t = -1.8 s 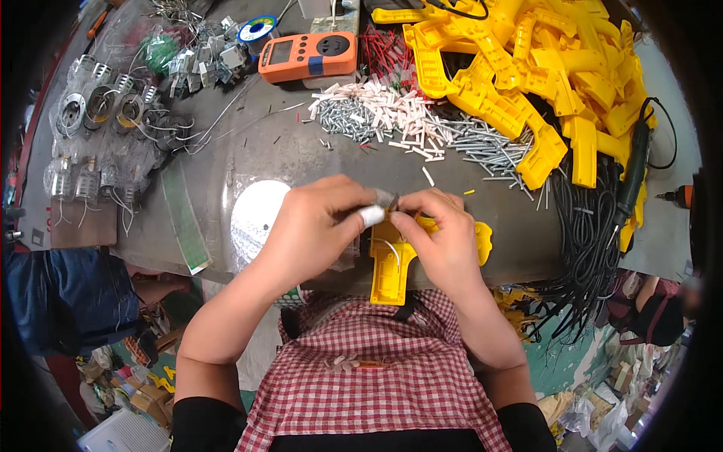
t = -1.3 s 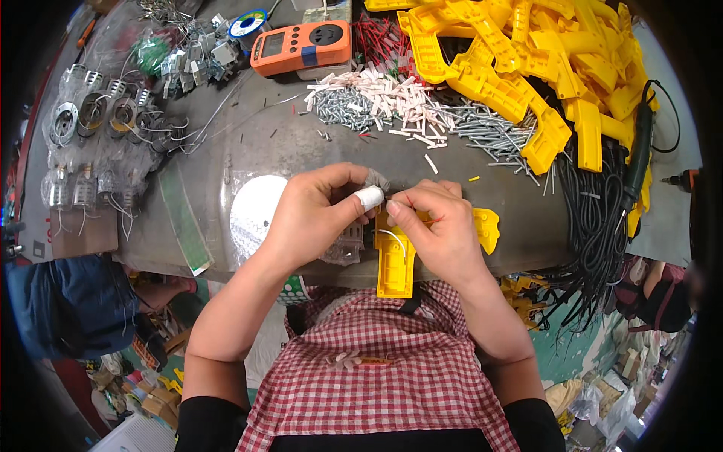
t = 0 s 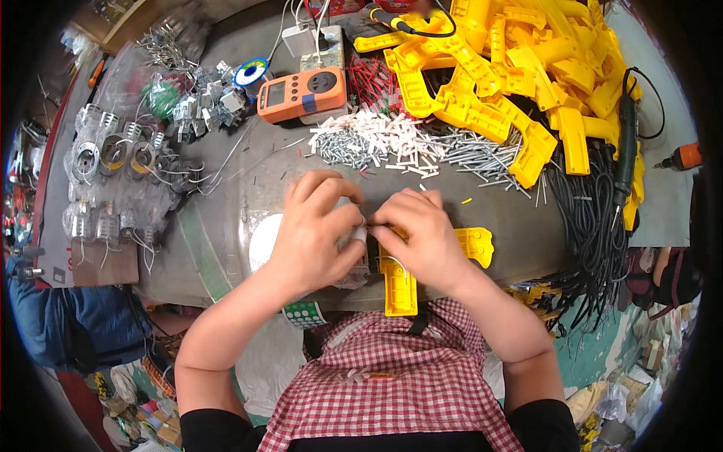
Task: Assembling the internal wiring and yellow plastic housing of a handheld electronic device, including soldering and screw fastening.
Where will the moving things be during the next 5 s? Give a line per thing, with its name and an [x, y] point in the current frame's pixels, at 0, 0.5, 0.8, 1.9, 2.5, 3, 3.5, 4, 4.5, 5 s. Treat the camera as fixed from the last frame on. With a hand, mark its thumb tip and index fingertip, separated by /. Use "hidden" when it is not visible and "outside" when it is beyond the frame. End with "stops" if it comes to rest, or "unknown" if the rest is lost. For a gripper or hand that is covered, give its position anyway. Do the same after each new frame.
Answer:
white insulating sleeve: hidden hidden hidden hidden hidden hidden [347, 212] [354, 225] [371, 230] [365, 230]
left hand: [354, 236]/[355, 220] [359, 242]/[355, 228] [349, 234]/[346, 223] [351, 234]/[354, 211] [341, 157]/[355, 138] [337, 157]/[352, 139] [340, 215]/[343, 204] [346, 229]/[345, 211] [355, 241]/[360, 220] [350, 242]/[348, 221]
right hand: [375, 233]/[378, 225] [373, 240]/[378, 234] [375, 241]/[377, 236] [372, 231]/[379, 229] [383, 241]/[384, 230] [381, 246]/[383, 235] [378, 237]/[382, 232] [377, 240]/[382, 234] [385, 244]/[391, 234] [372, 235]/[377, 228]

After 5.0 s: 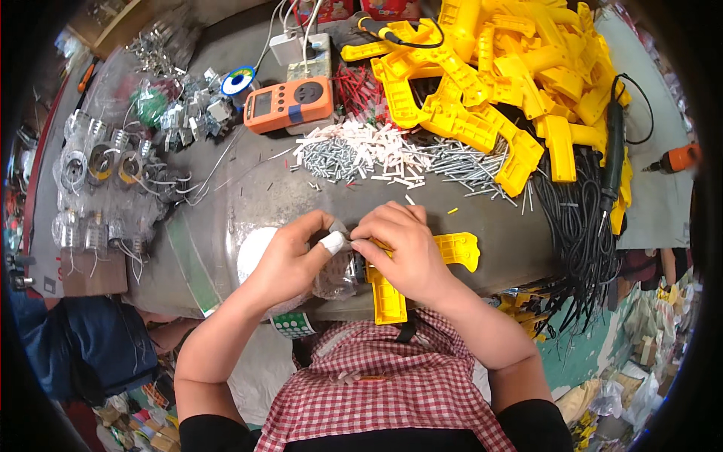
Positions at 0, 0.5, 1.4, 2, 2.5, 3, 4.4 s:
black power cord: hidden hidden [641, 231] [565, 210] stops
white insulating sleeve: hidden hidden hidden hidden [403, 198] [403, 216] [382, 197]
left hand: [337, 252]/[335, 232] [318, 260]/[325, 232] [480, 343]/[505, 300] [401, 210]/[410, 199] [399, 204]/[400, 191] [403, 226]/[408, 195] [405, 199]/[406, 190]
right hand: [358, 245]/[363, 238] [371, 249]/[381, 231] [660, 185]/[639, 186] [459, 203]/[457, 196] [443, 209]/[432, 206] [454, 183]/[451, 176] [450, 212]/[453, 212]

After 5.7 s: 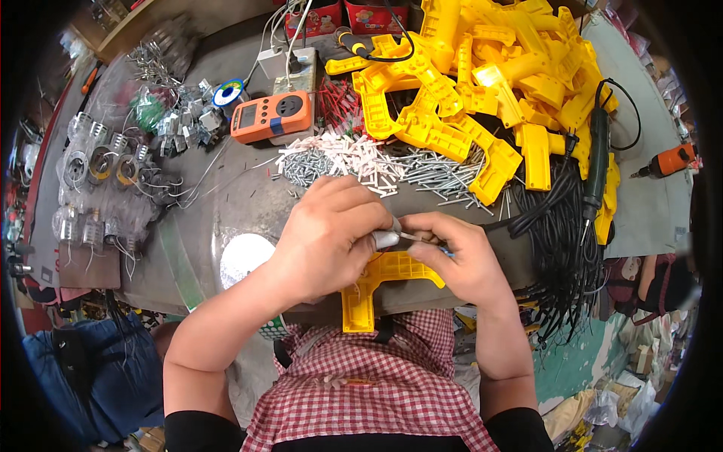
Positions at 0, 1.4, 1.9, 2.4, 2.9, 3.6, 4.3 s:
black power cord: [531, 219] [508, 224] [485, 228] stops
left hand: [361, 236]/[376, 222] [322, 272]/[320, 256] [332, 257]/[333, 245] [336, 255]/[340, 234] [334, 252]/[332, 211] [334, 251]/[329, 229] [342, 259]/[337, 232]
right hand: [415, 242]/[409, 227] [355, 229]/[367, 225] [348, 268]/[357, 263] [355, 259]/[355, 245] [365, 235]/[368, 228] [364, 242]/[367, 236] [356, 240]/[355, 238]

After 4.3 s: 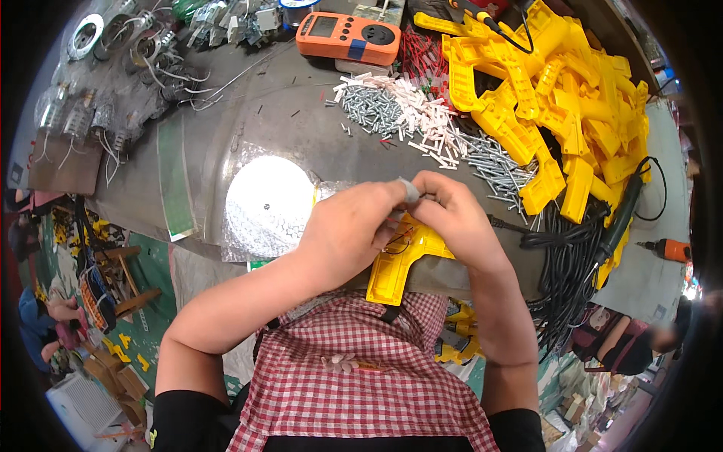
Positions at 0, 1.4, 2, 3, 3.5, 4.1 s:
black power cord: [538, 240] [539, 232] [547, 237] [563, 245] stops
left hand: [387, 220]/[401, 189] [380, 214]/[397, 180] [360, 231]/[386, 209] [404, 201]/[427, 193] [403, 192]/[414, 176] [401, 205]/[400, 181]
right hand: [408, 204]/[404, 201] [399, 216]/[405, 208] [435, 200]/[429, 189] [422, 214]/[409, 208] [428, 213]/[431, 207] [424, 212]/[430, 207]

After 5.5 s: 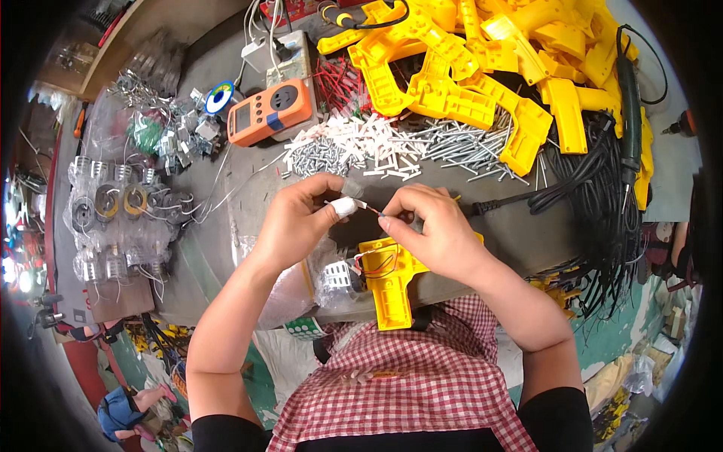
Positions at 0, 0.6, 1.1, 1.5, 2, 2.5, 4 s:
left hand: [348, 204]/[351, 192] [354, 213]/[351, 197] [356, 230]/[363, 206] [371, 239]/[382, 216] [374, 220]/[365, 214] [328, 189]/[324, 173] [178, 128]/[175, 98]
right hand: [383, 226]/[395, 222] [382, 230]/[391, 222] [379, 233]/[391, 223] [393, 247]/[404, 236] [390, 230]/[401, 225] [395, 233]/[398, 224] [283, 114]/[262, 116]

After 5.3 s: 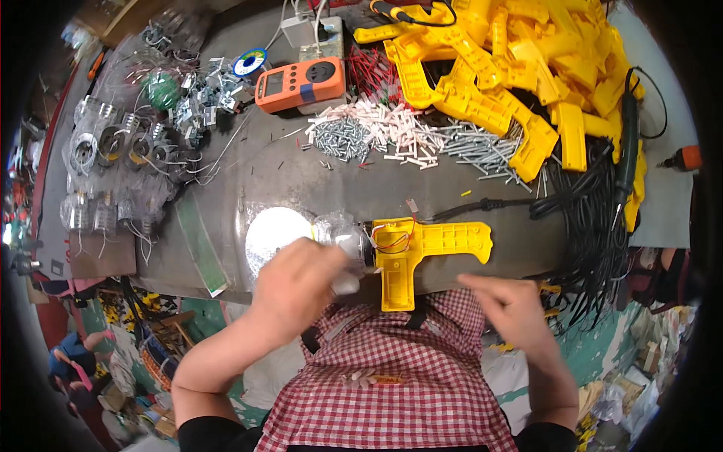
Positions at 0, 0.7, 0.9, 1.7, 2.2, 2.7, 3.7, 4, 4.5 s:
yellow housing half with bubble-wrapped heating plate: [389, 245] [388, 244] [385, 243] [382, 236] [385, 239] [392, 237] [393, 229] [405, 232] [385, 232]
small metal thermostat switch: hidden [425, 266] [426, 262] [432, 279] [435, 290] [433, 301] [404, 279] [411, 278] [396, 275]
left hand: [333, 282]/[351, 242] [316, 266]/[309, 196] [337, 281]/[316, 208] [343, 272]/[323, 200] [354, 280]/[350, 250] [378, 296]/[393, 280] [358, 279]/[371, 258] [274, 232]/[270, 207] [232, 162]/[242, 148]
right hand: [470, 303]/[457, 282] [453, 296]/[444, 266] [452, 290]/[440, 264] [401, 281]/[391, 250] [434, 309]/[431, 260] [435, 319]/[431, 284] [414, 277]/[413, 252] [422, 291]/[414, 255] [418, 264]/[412, 230]

